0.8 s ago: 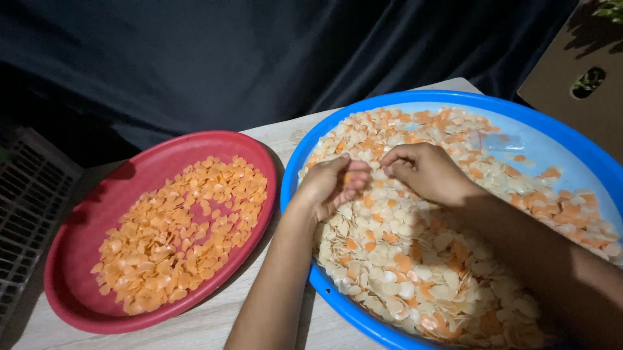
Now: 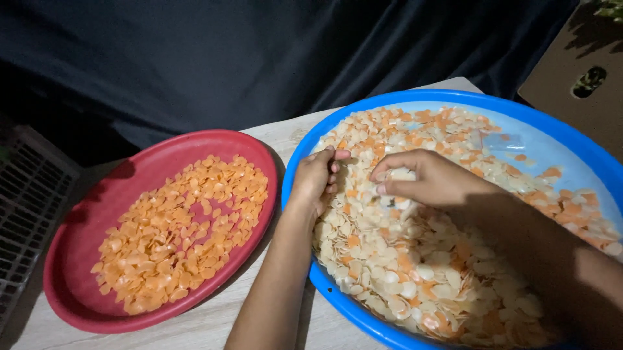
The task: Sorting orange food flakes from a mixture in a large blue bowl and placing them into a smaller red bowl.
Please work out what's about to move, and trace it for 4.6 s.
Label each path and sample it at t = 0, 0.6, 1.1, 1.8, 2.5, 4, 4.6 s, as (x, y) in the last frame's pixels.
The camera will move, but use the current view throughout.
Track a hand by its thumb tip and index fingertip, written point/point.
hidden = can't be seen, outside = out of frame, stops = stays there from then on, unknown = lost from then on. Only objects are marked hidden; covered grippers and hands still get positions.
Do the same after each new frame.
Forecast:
left hand: (331, 149)/(350, 156) (331, 149)/(350, 156) (332, 150)/(350, 158) (364, 164)/(379, 184) (346, 155)/(358, 166) (350, 158)/(362, 170) (363, 156)/(381, 176)
right hand: (379, 187)/(373, 184) (403, 172)/(393, 174) (394, 185)/(396, 192) (384, 178)/(382, 187) (385, 195)/(388, 199) (382, 215)/(381, 211) (370, 183)/(352, 173)

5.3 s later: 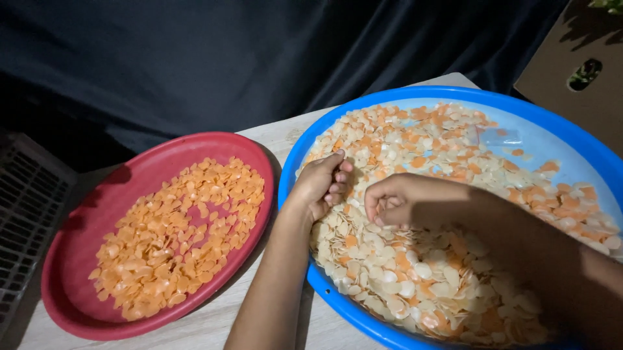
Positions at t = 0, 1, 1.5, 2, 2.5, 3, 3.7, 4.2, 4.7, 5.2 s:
left hand: (343, 151)/(352, 167) (366, 161)/(370, 185) (368, 161)/(381, 189) (351, 153)/(356, 170) (348, 153)/(356, 168) (346, 153)/(356, 168) (348, 154)/(358, 170) (349, 156)/(359, 172) stops
right hand: (378, 219)/(378, 221) (373, 190)/(367, 189) (369, 186)/(374, 184) (399, 231)/(383, 247) (391, 237)/(370, 241) (396, 170)/(385, 168) (391, 180)/(382, 180) (393, 164)/(388, 162) (393, 156)/(385, 161) (383, 177)/(378, 177)

